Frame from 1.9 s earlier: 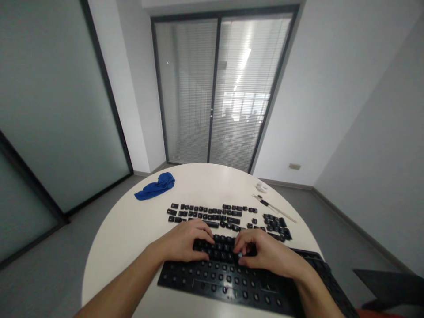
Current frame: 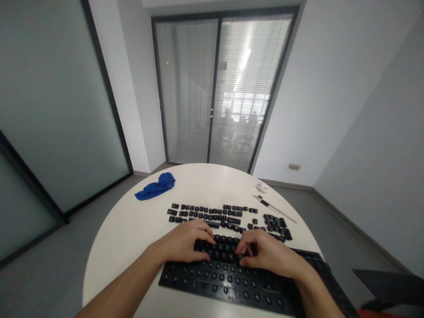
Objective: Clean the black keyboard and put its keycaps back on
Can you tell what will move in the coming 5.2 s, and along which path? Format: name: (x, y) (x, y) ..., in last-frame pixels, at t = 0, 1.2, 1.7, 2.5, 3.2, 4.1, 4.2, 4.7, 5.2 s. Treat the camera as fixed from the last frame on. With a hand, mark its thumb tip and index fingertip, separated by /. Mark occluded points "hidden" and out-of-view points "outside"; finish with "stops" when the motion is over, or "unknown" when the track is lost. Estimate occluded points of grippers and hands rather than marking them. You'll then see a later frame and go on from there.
black keyboard: (244, 276) (244, 276) (244, 276) (237, 279) (213, 271) (214, 266) stops
black keycap: (225, 207) (225, 207) (225, 207) (225, 207) (225, 207) (226, 206) (224, 204) (216, 239) (218, 254)
left hand: (209, 261)/(217, 247) (208, 261)/(217, 247) (208, 261)/(216, 247) (206, 259)/(208, 249) (212, 215)/(210, 216) (225, 206)/(225, 207) (224, 204)/(225, 204) (215, 244)/(219, 244) (216, 259)/(220, 258)
right hand: (242, 263)/(238, 257) (239, 263)/(240, 262) (239, 264)/(240, 262) (237, 284)/(234, 262) (211, 275)/(210, 251) (214, 270)/(212, 255) (215, 266)/(212, 254) (231, 231)/(228, 230) (230, 232)/(227, 232)

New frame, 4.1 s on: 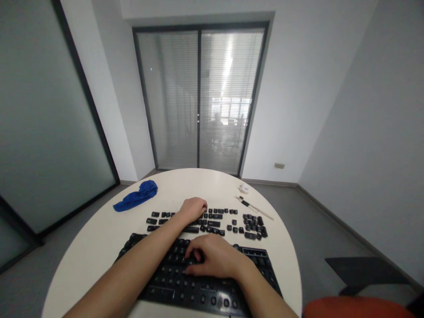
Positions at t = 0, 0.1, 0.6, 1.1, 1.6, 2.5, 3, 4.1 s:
black keycap: (206, 209) (203, 207) (188, 244) (191, 259) stops
left hand: (205, 209)/(206, 210) (204, 207)/(205, 208) (189, 249)/(193, 249) (190, 264)/(194, 263) (188, 263)/(190, 262) (185, 264)/(190, 262) (187, 262)/(190, 261) (187, 264)/(192, 252)
right hand: (187, 276)/(187, 260) (188, 272)/(187, 260) (207, 234)/(204, 234) (205, 235)/(202, 236) (202, 261)/(198, 259) (196, 268)/(198, 261) (196, 267)/(196, 258) (199, 264)/(198, 258)

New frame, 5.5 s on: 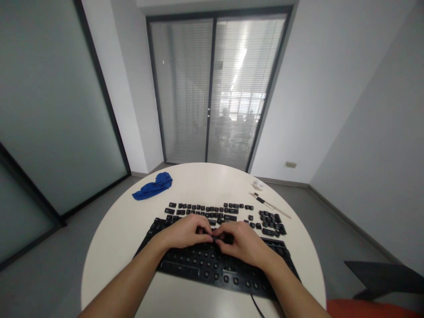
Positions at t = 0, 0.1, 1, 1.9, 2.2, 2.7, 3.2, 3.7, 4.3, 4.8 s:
black keycap: (226, 205) (226, 205) (226, 205) (226, 205) (226, 205) (225, 204) (224, 200) (218, 243) stops
left hand: (213, 240)/(213, 240) (212, 240)/(212, 241) (205, 240)/(211, 240) (206, 246)/(212, 240) (207, 247)/(213, 239) (210, 247)/(212, 238) (209, 246)/(211, 238) (210, 241)/(213, 238) stops
right hand: (219, 243)/(213, 239) (220, 243)/(214, 240) (215, 251)/(211, 250) (218, 251)/(215, 254) (220, 252)/(216, 254) (227, 203)/(224, 202) (223, 199)/(221, 198) (220, 246)/(216, 243) (224, 253)/(217, 248) (226, 249)/(219, 244)

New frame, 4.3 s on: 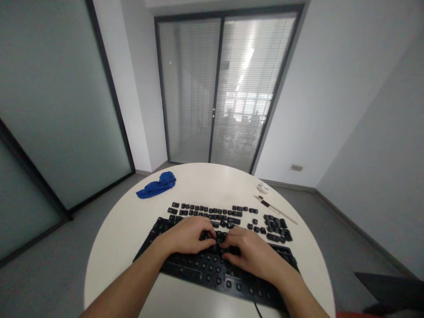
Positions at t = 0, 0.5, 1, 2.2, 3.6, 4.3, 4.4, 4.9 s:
black keycap: (235, 208) (235, 208) (235, 208) (235, 208) (236, 208) (234, 237) (233, 243) (233, 247)
left hand: (214, 243)/(216, 241) (214, 243)/(216, 240) (213, 242)/(216, 240) (221, 250)/(215, 239) (234, 207)/(234, 207) (230, 242)/(233, 241) (230, 248)/(231, 249) (230, 248)/(231, 250)
right hand: (227, 257)/(220, 252) (229, 253)/(222, 247) (227, 254)/(223, 252) (229, 253)/(226, 248) (231, 256)/(233, 253) (238, 235)/(237, 239) (240, 245)/(237, 246) (238, 254)/(236, 247)

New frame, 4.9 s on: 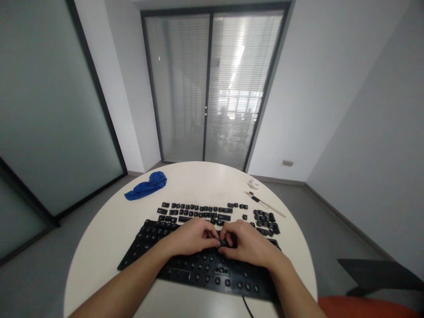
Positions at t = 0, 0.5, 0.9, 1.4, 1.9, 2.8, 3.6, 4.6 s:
black keycap: (220, 243) (219, 247) (219, 249) (220, 250) (218, 251) (218, 249) (218, 251) hidden
left hand: (218, 245)/(219, 246) (216, 251)/(219, 247) (215, 251)/(220, 248) (216, 252)/(215, 251) (217, 255)/(213, 251) (217, 253)/(215, 249) (215, 255)/(213, 254) (214, 257)/(216, 254)
right hand: (226, 250)/(224, 243) (228, 250)/(225, 250) (232, 243)/(228, 246) (231, 245)/(227, 246) (224, 251)/(222, 250) (226, 254)/(223, 249) (228, 238)/(225, 243) (235, 202)/(233, 204)

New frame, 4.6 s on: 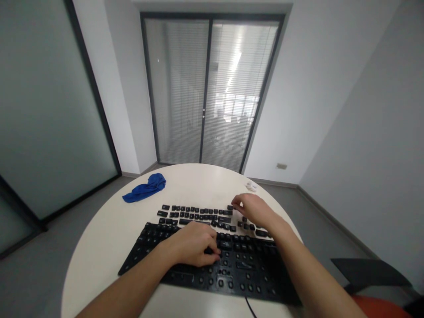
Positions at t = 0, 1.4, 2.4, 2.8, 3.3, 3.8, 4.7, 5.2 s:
black keycap: (231, 208) (226, 240) (229, 251) (229, 252) stops
left hand: (217, 259)/(219, 257) (220, 250)/(222, 241) (224, 251)/(225, 250) (223, 253)/(223, 253) (222, 256)/(224, 253) (221, 259)/(224, 257) stops
right hand: (236, 205)/(233, 207) (229, 243)/(225, 241) (237, 257)/(236, 253) (237, 259)/(236, 256) (236, 253)/(236, 254) (234, 251)/(236, 253) (234, 231)/(233, 232) (238, 206)/(234, 205)

